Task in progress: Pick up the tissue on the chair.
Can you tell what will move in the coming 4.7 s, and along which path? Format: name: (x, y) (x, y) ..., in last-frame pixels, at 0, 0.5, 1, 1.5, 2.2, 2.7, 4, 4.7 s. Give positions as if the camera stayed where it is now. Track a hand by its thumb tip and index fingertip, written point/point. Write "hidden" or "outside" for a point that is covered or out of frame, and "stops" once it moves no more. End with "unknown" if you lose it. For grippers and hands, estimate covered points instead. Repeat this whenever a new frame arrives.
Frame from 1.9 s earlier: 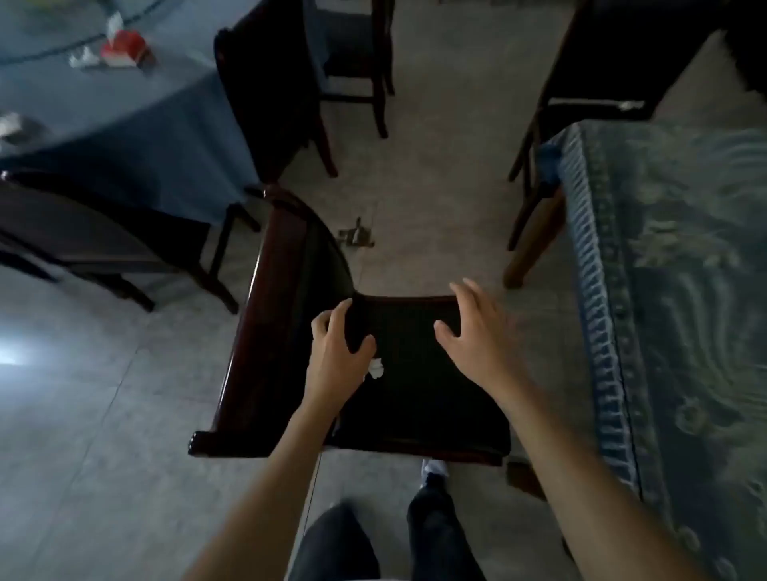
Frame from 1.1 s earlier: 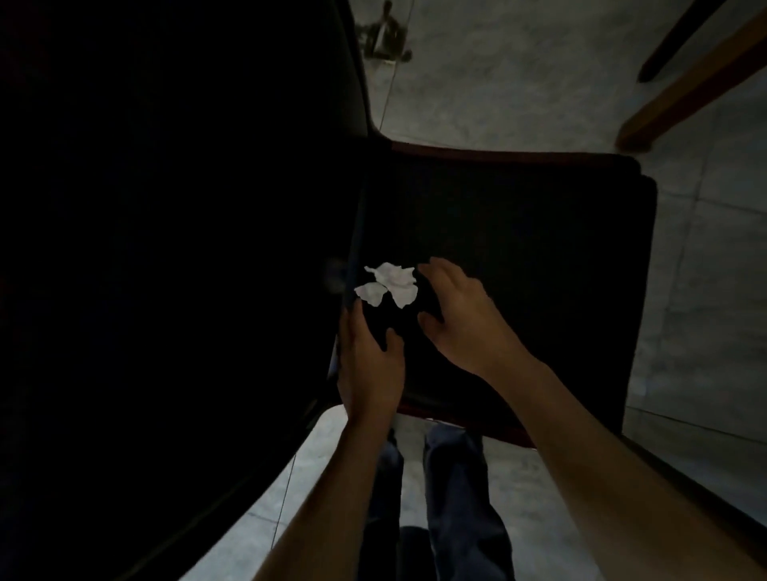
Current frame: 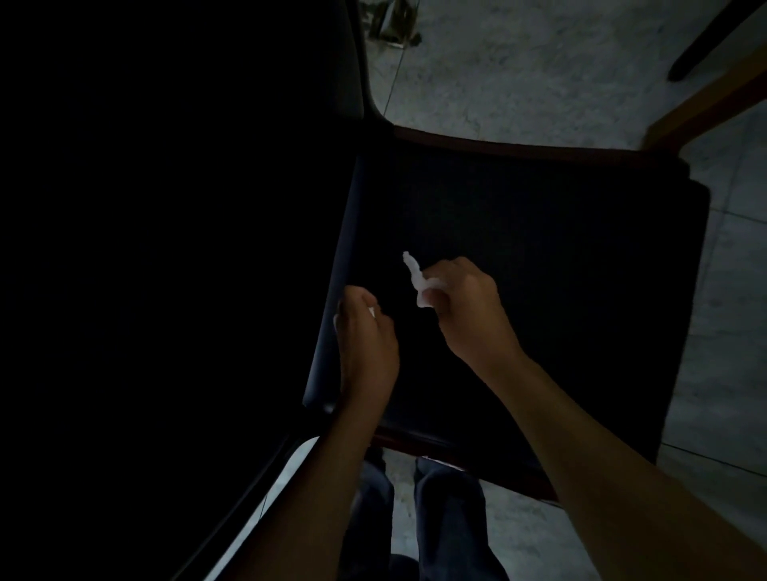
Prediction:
crumpled white tissue wad: (373, 311) (396, 299) (428, 304) hidden hidden hidden hidden hidden
left hand: (375, 312)/(379, 306) (419, 283)/(426, 251) (447, 284)/(462, 273) (428, 281)/(446, 261) unknown
right hand: (431, 289)/(431, 300) (434, 310)/(434, 293) (452, 310)/(452, 300) (515, 296)/(535, 250) unknown

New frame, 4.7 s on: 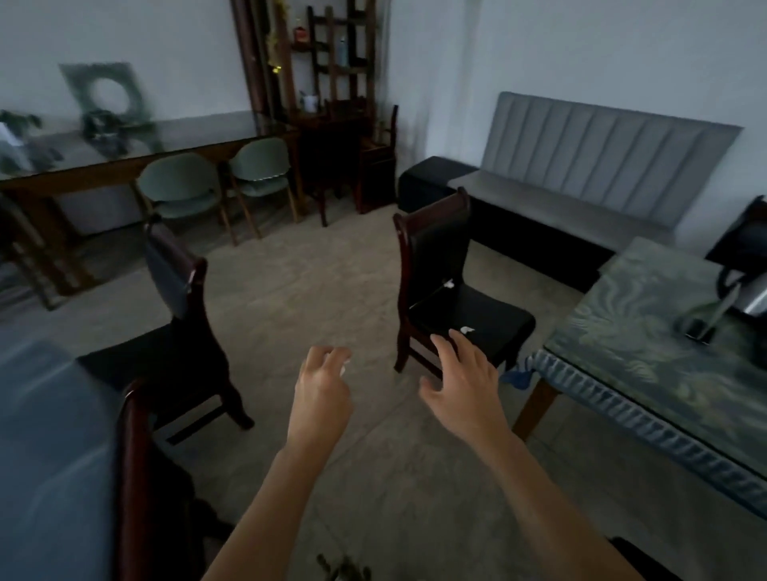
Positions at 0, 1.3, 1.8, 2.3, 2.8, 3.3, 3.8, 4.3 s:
crumpled white tissue wad: (343, 370) (464, 204) (467, 230) (447, 290) (445, 307) (448, 301) (447, 297) (440, 295)
crumpled white tissue: (466, 329) (466, 329) (466, 329) (466, 329) (465, 328) (458, 299) hidden hidden
left hand: (326, 390)/(346, 359) (456, 206)/(468, 199) (464, 232)/(471, 225) (448, 293)/(452, 288) (449, 311)/(452, 305) (446, 294)/(454, 299) (451, 293)/(454, 293) (444, 294)/(443, 293)
right hand: (419, 379)/(434, 336) (498, 209)/(512, 198) (498, 235)/(511, 227) (475, 308)/(484, 306) (463, 328)/(467, 328) (458, 301)/(459, 299) (451, 294)/(451, 292) (449, 284)/(453, 279)

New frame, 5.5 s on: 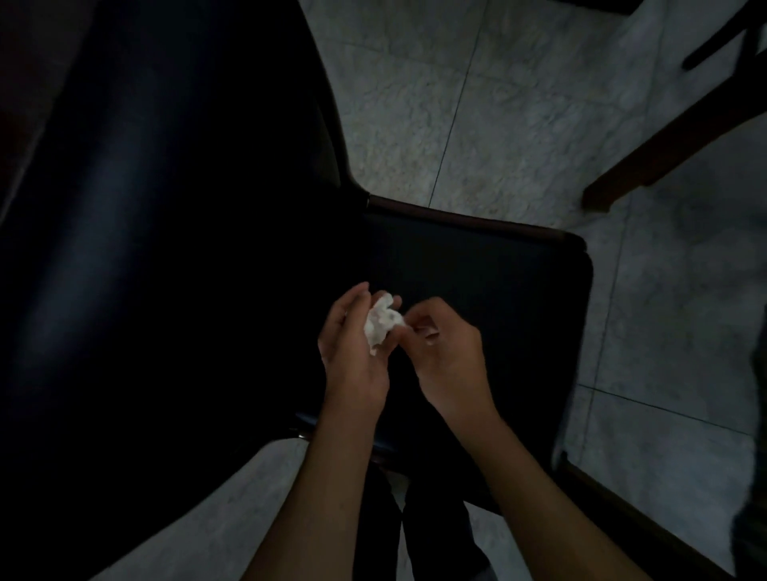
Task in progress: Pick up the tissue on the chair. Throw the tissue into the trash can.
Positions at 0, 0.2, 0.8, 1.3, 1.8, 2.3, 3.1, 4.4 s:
crumpled white tissue wad: (381, 322) (401, 323) (396, 296) hidden hidden hidden hidden hidden
left hand: (369, 295)/(371, 286) (400, 302)/(407, 295) (411, 292)/(407, 263) unknown
right hand: (396, 325)/(402, 324) (402, 341)/(399, 337) (471, 322)/(487, 259) unknown

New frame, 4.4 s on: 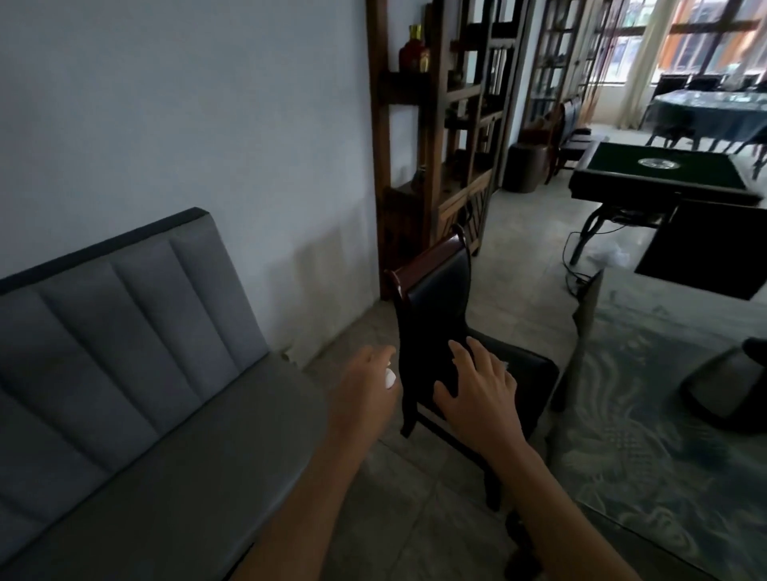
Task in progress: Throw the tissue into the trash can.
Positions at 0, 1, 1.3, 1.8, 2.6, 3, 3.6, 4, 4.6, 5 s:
crumpled white tissue wad: (389, 377) (459, 260) (481, 257) (490, 279) (476, 353) (473, 351) (479, 349) (471, 344) (443, 347) (442, 350)
crumpled white tissue: hidden (500, 366) (500, 366) (500, 366) (500, 366) (499, 367) (487, 347) hidden hidden hidden
left hand: (392, 380)/(392, 353) (463, 258)/(463, 248) (485, 257)/(485, 249) (496, 279)/(496, 273) (483, 353)/(481, 348) (480, 351)/(478, 347) (483, 341)/(485, 343) (481, 341)/(481, 345) (450, 350)/(452, 347) (451, 348)/(449, 352)
right hand: (434, 382)/(455, 339) (490, 266)/(507, 251) (509, 262)/(524, 248) (519, 289)/(535, 282) (494, 365)/(509, 358) (497, 368)/(502, 365) (488, 347)/(485, 344) (477, 343)/(478, 344) (457, 357)/(464, 352) (458, 363)/(460, 362)

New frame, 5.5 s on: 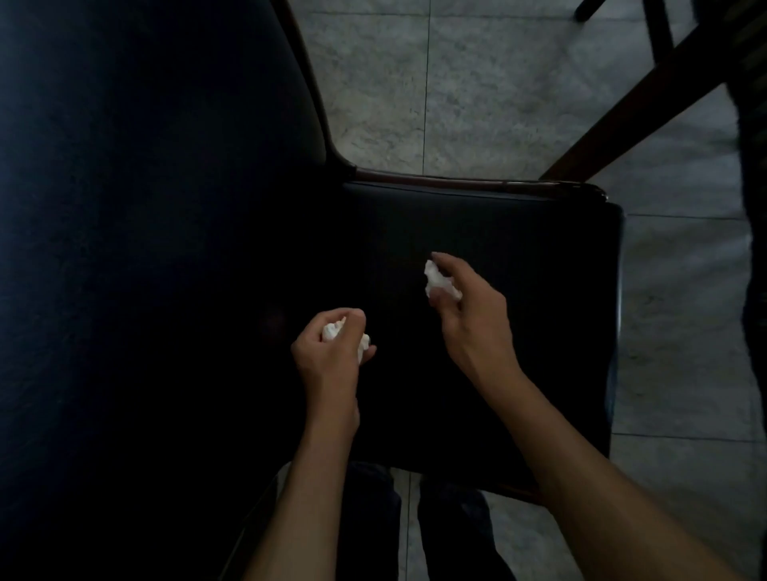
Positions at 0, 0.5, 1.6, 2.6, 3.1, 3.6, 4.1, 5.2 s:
crumpled white tissue wad: (344, 334) (386, 321) (416, 241) hidden hidden hidden hidden hidden
crumpled white tissue: (440, 280) (402, 313) hidden hidden hidden hidden hidden hidden
left hand: (357, 313)/(360, 314) (383, 293)/(379, 278) (426, 253)/(429, 225) unknown
right hand: (435, 286)/(433, 256) (406, 312)/(390, 289) (500, 247)/(530, 182) unknown

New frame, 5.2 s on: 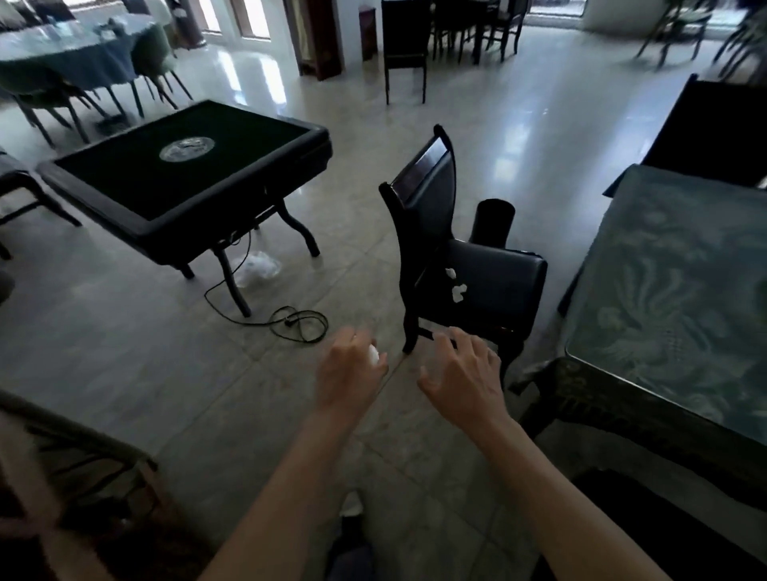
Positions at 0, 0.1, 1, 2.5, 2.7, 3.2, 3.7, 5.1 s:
crumpled white tissue wad: (373, 355) (366, 328) (428, 215) (436, 277) (437, 281) (445, 282) (443, 274) (441, 269)
crumpled white tissue: (459, 292) (459, 292) (459, 292) (458, 294) (463, 295) (454, 278) hidden hidden
left hand: (382, 356)/(370, 351) (374, 332)/(365, 328) (435, 215)/(430, 213) (443, 274)/(442, 275) (441, 274)/(441, 277) (449, 275)/(451, 278) (454, 271)/(453, 273) (445, 270)/(445, 266)
right hand: (422, 370)/(438, 343) (417, 345)/(435, 320) (461, 219)/(470, 219) (451, 303)/(453, 288) (457, 296)/(458, 291) (454, 276)/(456, 275) (451, 276)/(445, 275) (454, 269)/(455, 269)

